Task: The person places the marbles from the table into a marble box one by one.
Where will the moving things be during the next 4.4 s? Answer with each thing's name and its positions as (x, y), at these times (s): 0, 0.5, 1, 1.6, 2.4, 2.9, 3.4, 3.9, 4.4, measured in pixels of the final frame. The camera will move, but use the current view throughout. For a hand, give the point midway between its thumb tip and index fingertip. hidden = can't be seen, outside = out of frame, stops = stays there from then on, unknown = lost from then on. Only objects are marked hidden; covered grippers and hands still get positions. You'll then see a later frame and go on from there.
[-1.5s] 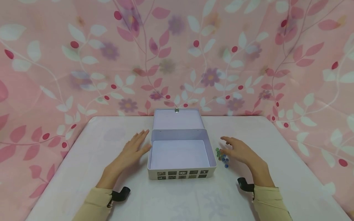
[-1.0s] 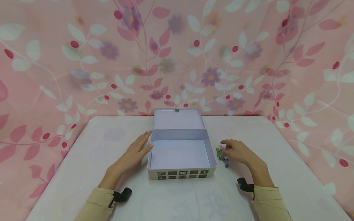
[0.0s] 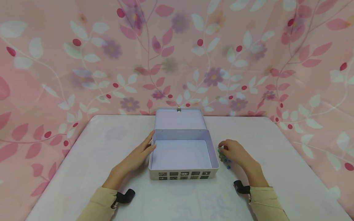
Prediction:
blue glass marble: (223, 150) (222, 149) (223, 149) (222, 143) (206, 142) (198, 149) (194, 152) (193, 155) (192, 156)
right hand: (219, 149) (221, 152) (221, 152) (221, 144) (204, 145) (196, 151) (192, 155) (192, 158) (192, 160)

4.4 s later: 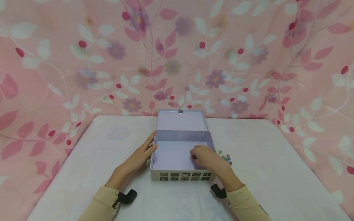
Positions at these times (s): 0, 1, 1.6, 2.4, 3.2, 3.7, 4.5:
green glass marble: (220, 152) (220, 152) (220, 152) (220, 152) (219, 151) (220, 145) (210, 140)
right hand: (194, 161) (193, 151) (206, 140) (218, 146) (219, 151) (219, 146) (208, 142)

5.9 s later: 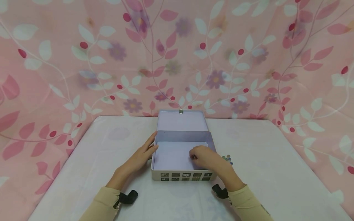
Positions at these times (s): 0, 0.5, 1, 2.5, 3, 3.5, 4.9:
amber glass marble: hidden hidden hidden (225, 152) (225, 152) (225, 151) (207, 141)
right hand: (192, 161) (193, 162) (195, 155) (226, 155) (227, 155) (226, 154) (205, 144)

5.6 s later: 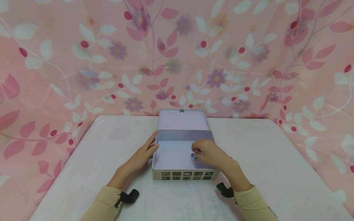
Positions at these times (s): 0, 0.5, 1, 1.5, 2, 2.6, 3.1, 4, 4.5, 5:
amber glass marble: (195, 152) (195, 156) (195, 157) (193, 162) stops
right hand: (193, 155) (192, 160) (194, 160) (193, 160) (196, 154) (210, 139) (220, 142) (222, 156) (222, 157) (223, 153)

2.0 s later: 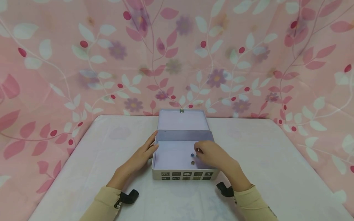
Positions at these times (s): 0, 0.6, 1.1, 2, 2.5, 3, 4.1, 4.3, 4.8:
teal glass marble: hidden hidden (224, 157) (223, 155) (222, 154) (222, 151) (207, 146) (204, 149) (200, 153)
right hand: (196, 154) (209, 140) (219, 142) (222, 156) (222, 157) (223, 153) (206, 148) (203, 151) (198, 156)

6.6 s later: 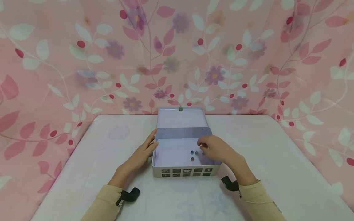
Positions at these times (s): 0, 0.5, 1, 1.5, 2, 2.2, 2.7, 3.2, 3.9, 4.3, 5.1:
dark green glass marble: hidden hidden (227, 154) (227, 154) (227, 152) (227, 151) (224, 142) (212, 139) (202, 147) (196, 151) (195, 152)
right hand: (199, 148) (210, 140) (223, 145) (228, 153) (229, 154) (229, 153) (223, 143) (210, 141) (200, 149) (194, 154) (195, 156)

